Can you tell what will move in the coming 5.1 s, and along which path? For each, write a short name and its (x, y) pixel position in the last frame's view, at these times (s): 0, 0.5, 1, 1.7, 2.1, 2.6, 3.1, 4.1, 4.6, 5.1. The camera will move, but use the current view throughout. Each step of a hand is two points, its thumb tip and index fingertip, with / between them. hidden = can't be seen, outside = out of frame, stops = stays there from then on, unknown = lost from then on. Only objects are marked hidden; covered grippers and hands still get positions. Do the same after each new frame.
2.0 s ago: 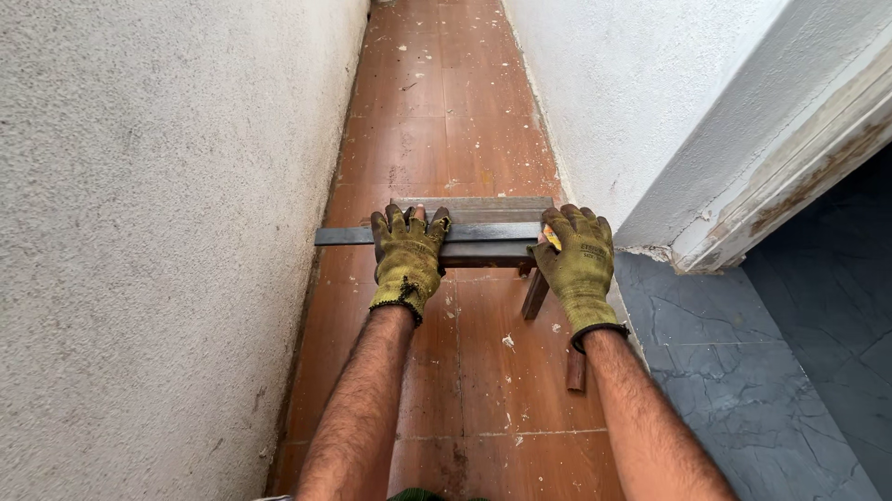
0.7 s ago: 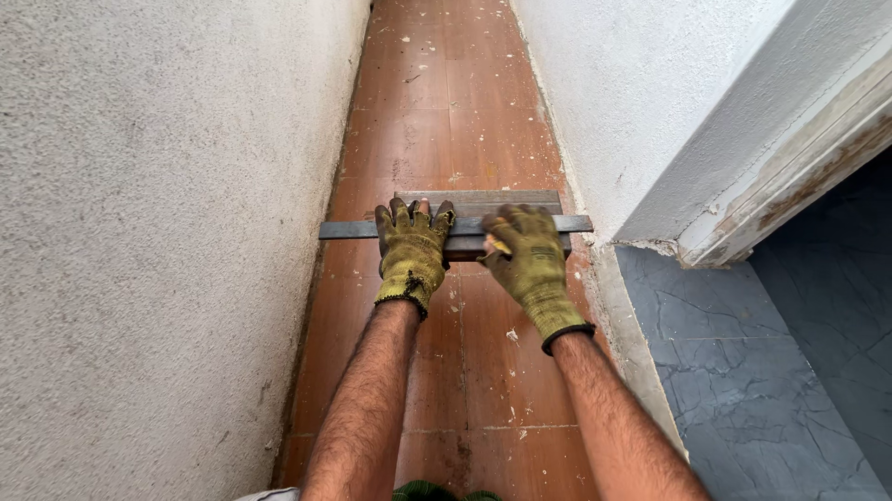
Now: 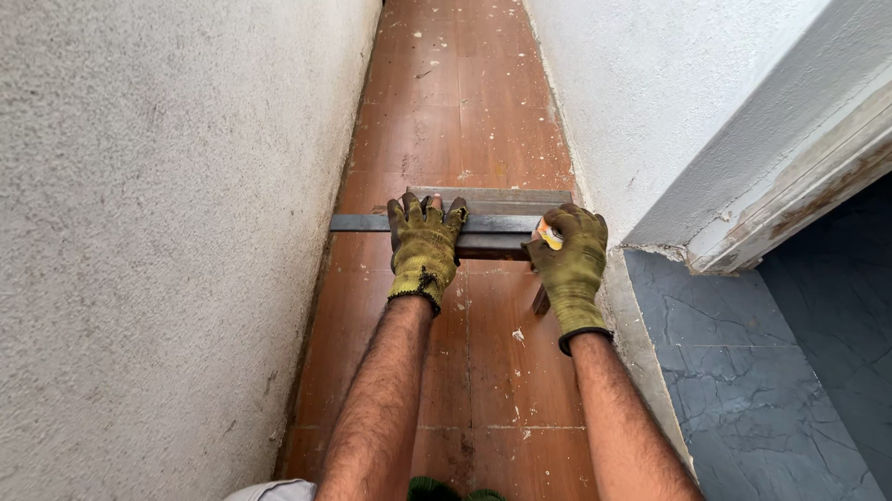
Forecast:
yellow utility knife: (551, 237) (494, 233) (529, 233) (538, 225) (536, 220) (535, 220) (499, 239) (502, 241) (497, 237) (495, 229)
left hand: (451, 260)/(460, 199) (453, 251)/(460, 200) (447, 256)/(459, 199) (438, 249)/(461, 197) (482, 260)/(460, 200) (480, 261)/(458, 200) (483, 260)/(459, 200) (478, 264)/(455, 203) (485, 263)/(454, 206) (484, 257)/(449, 199)
right hand: (518, 245)/(527, 220) (484, 244)/(490, 218) (508, 241)/(515, 215) (527, 236)/(537, 200) (518, 241)/(533, 199) (520, 240)/(535, 198) (482, 249)/(484, 220) (490, 257)/(492, 220) (490, 253)/(489, 221) (488, 247)/(487, 214)

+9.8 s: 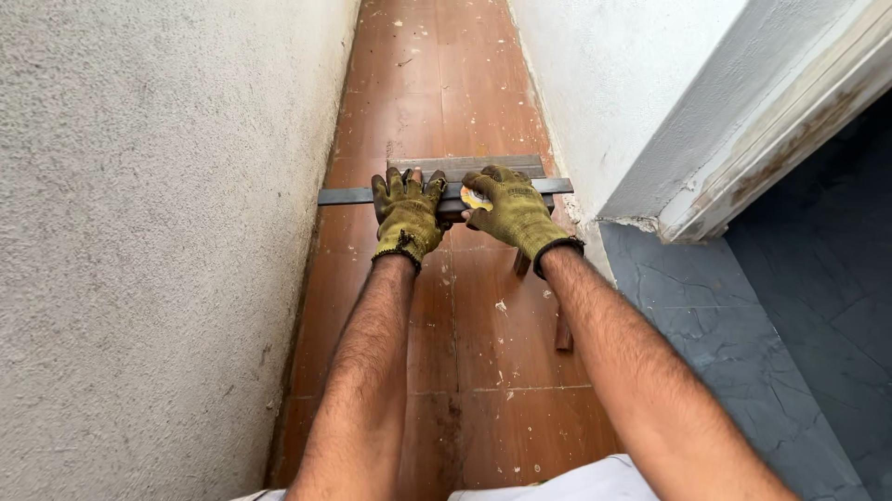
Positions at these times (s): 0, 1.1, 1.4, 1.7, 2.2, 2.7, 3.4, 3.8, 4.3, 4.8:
long steel ruler: (446, 191) (454, 188) (456, 190) (454, 193) (456, 219) (457, 217) (455, 214) (452, 214) (458, 214) (451, 213)
yellow utility knife: (475, 199) (477, 195) (480, 196) (480, 201) (486, 219) (501, 226) (487, 227) (553, 216) (467, 226) (481, 228)
left hand: (453, 221)/(439, 173) (457, 242)/(444, 172) (434, 217)/(447, 171) (428, 211)/(445, 174) (432, 237)/(448, 192) (462, 219)/(448, 195) (470, 231)/(449, 195) (473, 237)/(450, 194) (462, 244)/(451, 191) (471, 247)/(446, 194)
right hand: (468, 222)/(467, 180) (469, 211)/(474, 177) (471, 211)/(473, 178) (469, 215)/(476, 183) (478, 233)/(477, 197) (492, 233)/(494, 210) (481, 234)/(481, 202) (539, 231)/(532, 196) (462, 234)/(461, 202) (471, 236)/(472, 204)

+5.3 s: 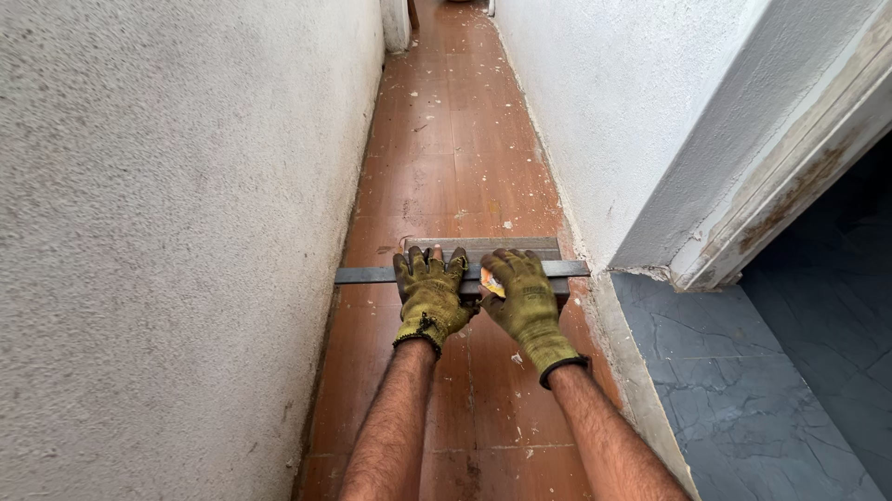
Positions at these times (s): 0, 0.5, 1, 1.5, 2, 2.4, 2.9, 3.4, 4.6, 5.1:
long steel ruler: (463, 271) (462, 272) (465, 272) (465, 268) (466, 274) (466, 265) (465, 272) (468, 269) (472, 268) (487, 271)
yellow utility knife: (492, 284) (490, 289) (500, 289) (496, 285) (477, 290) (489, 280) (486, 283) (501, 279) (541, 273) (555, 279)
left hand: (478, 308)/(460, 253) (476, 310)/(458, 255) (477, 317)/(469, 256) (476, 320)/(463, 252) (474, 299)/(457, 250) (473, 314)/(455, 252) (475, 320)/(457, 250) (471, 309)/(455, 247) (465, 273)/(461, 259) (469, 315)/(459, 251)
right hand: (485, 297)/(486, 260) (480, 302)/(477, 266) (491, 300)/(490, 267) (488, 301)/(484, 265) (475, 297)/(473, 269) (480, 283)/(483, 269) (479, 288)/(486, 264) (490, 285)/(497, 268) (530, 283)/(539, 265) (545, 294)/(548, 274)

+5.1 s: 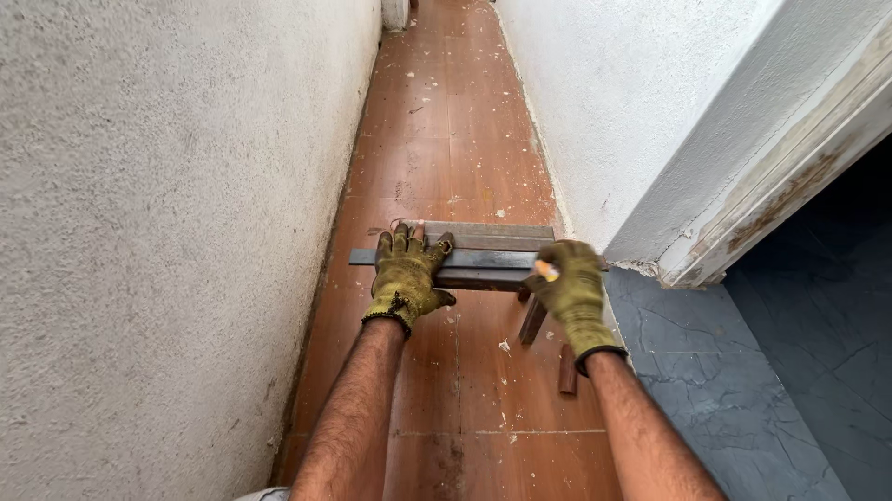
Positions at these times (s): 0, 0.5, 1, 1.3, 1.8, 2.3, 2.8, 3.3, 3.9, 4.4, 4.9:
yellow utility knife: (546, 270) (534, 279) (552, 276) (458, 285) (492, 280) (511, 277) (456, 283) (458, 282) (506, 274) (467, 262) (463, 274)
left hand: (458, 303)/(451, 238) (455, 302)/(447, 241) (456, 297)/(448, 239) (452, 296)/(448, 237) (456, 300)/(448, 241) (455, 299)/(445, 240) (441, 295)/(445, 238) (425, 282)/(443, 236) (424, 285)/(441, 237) (436, 296)/(442, 233) (457, 292)/(453, 228)
right hand: (535, 285)/(539, 265) (516, 289)/(528, 267) (537, 276)/(549, 260) (460, 290)/(466, 268) (489, 286)/(494, 267) (500, 287)/(511, 268) (448, 282)/(456, 264) (452, 284)/(461, 264) (507, 277)/(516, 256) (461, 269)/(467, 245) (456, 279)/(459, 259)

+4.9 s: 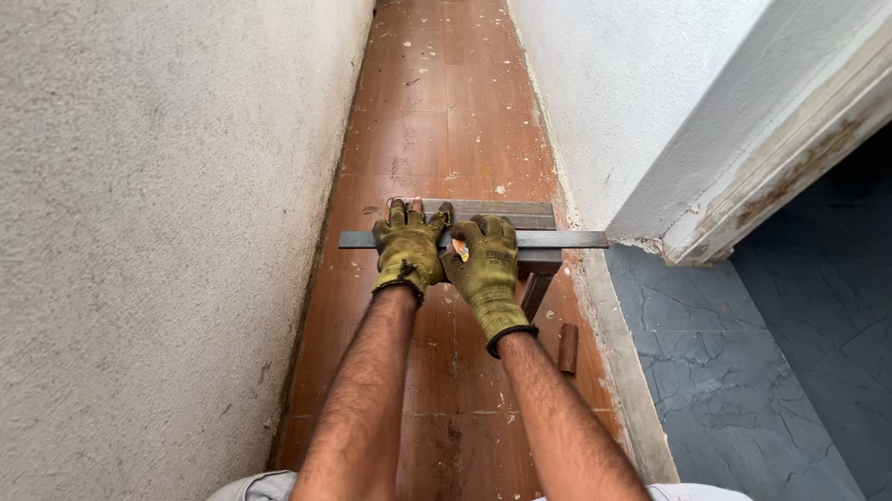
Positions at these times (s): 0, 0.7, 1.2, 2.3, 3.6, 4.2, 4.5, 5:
yellow utility knife: (461, 249) (535, 243) (536, 243) (485, 244) (463, 251) (512, 246) (527, 244) (510, 253)
left hand: (455, 268)/(451, 202) (430, 265)/(448, 204) (451, 291)/(445, 205) (463, 264)/(447, 217) (455, 294)/(448, 215) stops
right hand: (455, 255)/(458, 234) (524, 246)/(533, 227) (523, 246)/(533, 227) (472, 255)/(484, 232) (457, 262)/(459, 239) (487, 250)/(504, 231) (518, 250)/(523, 231) (502, 254)/(504, 233)

